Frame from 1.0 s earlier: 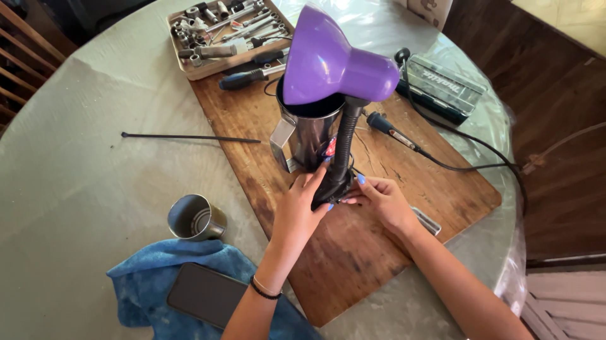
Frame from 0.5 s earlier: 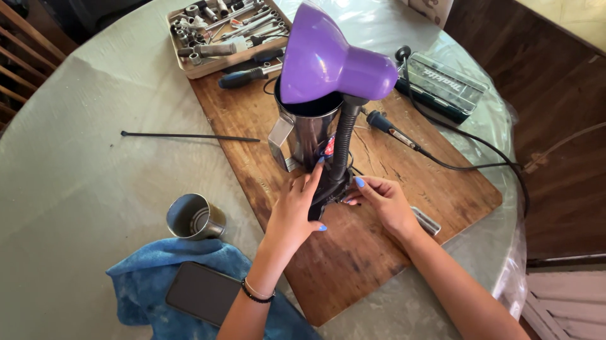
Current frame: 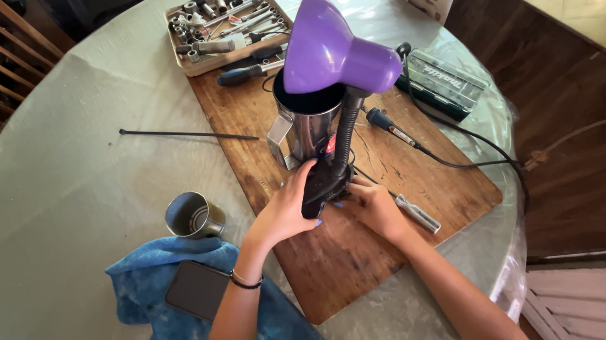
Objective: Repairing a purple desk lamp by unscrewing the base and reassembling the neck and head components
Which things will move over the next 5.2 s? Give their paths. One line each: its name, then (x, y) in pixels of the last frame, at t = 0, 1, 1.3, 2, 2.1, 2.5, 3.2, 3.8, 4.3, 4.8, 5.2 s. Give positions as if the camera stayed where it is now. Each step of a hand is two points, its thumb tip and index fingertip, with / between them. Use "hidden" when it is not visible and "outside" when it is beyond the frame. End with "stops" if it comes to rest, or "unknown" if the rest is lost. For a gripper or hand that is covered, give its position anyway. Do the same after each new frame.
purple desk lamp with black gooseneck and clamp base: (353, 100) (357, 103) (368, 118) (372, 120) (370, 117) (369, 117) (369, 119) (368, 119) (366, 119) (366, 120) (360, 115)
left hand: (319, 224)/(317, 155) (315, 230)/(316, 176) stops
right hand: (337, 203)/(335, 189) (343, 209)/(344, 196) (344, 207)/(346, 197) (340, 208)/(349, 201) (341, 208)/(349, 200) (350, 210)/(343, 190) (356, 181)/(352, 178) (355, 181)/(354, 183) (352, 187)/(355, 182) (353, 188)/(354, 185) (355, 182)/(351, 180)

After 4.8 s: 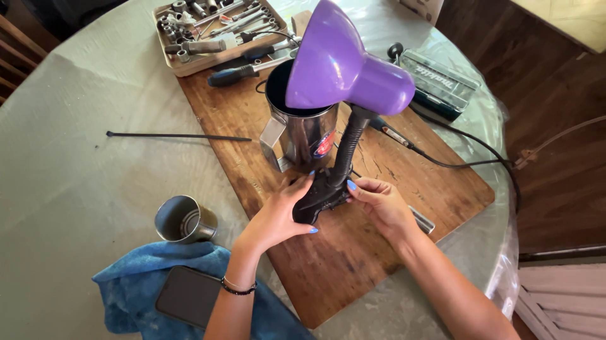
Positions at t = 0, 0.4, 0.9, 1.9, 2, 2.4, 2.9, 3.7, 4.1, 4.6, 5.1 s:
purple desk lamp with black gooseneck and clamp base: (360, 118) (354, 113) (354, 113) (353, 111) (354, 110) (355, 109) (351, 110) (352, 109) (352, 103) (344, 103) (340, 101)
left hand: (311, 231)/(316, 173) (312, 229)/(313, 172) (312, 228)/(312, 171) (310, 229)/(310, 173) (312, 228)/(311, 172) (314, 226)/(314, 170) (315, 228)/(311, 170) (312, 219)/(308, 169) (312, 215)/(310, 169) (329, 186)/(320, 163) (336, 184)/(321, 163)
right hand: (347, 187)/(348, 183) (349, 180)/(345, 178) (345, 184)/(345, 177) (349, 183)/(346, 177) (350, 183)/(347, 177) (351, 180)/(347, 177) (358, 169)/(343, 174) (339, 173)/(339, 170) (340, 172)/(340, 170) (341, 172)/(338, 171) (349, 175)/(335, 170)

